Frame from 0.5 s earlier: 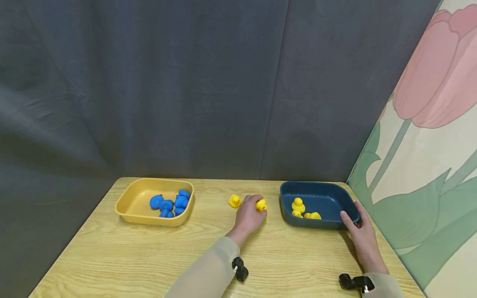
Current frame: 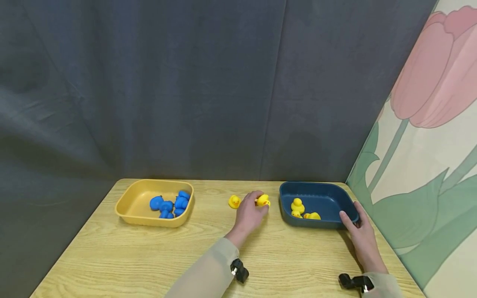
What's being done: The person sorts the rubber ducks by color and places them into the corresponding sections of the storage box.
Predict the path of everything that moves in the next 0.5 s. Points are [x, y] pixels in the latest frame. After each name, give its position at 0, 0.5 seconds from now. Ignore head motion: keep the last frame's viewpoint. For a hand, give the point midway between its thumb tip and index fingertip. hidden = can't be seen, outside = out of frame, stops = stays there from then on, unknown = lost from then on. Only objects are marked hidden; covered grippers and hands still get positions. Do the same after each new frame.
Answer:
yellow rubber duck: [263, 200] [273, 196]
left hand: [271, 199] [281, 195]

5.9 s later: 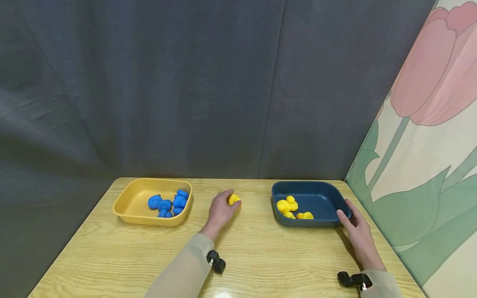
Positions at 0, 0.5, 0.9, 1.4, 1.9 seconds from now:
yellow rubber duck: [234, 199] [236, 201] [238, 201] [252, 195] [273, 197]
left hand: [242, 196] [246, 201] [247, 201] [261, 195] [283, 197]

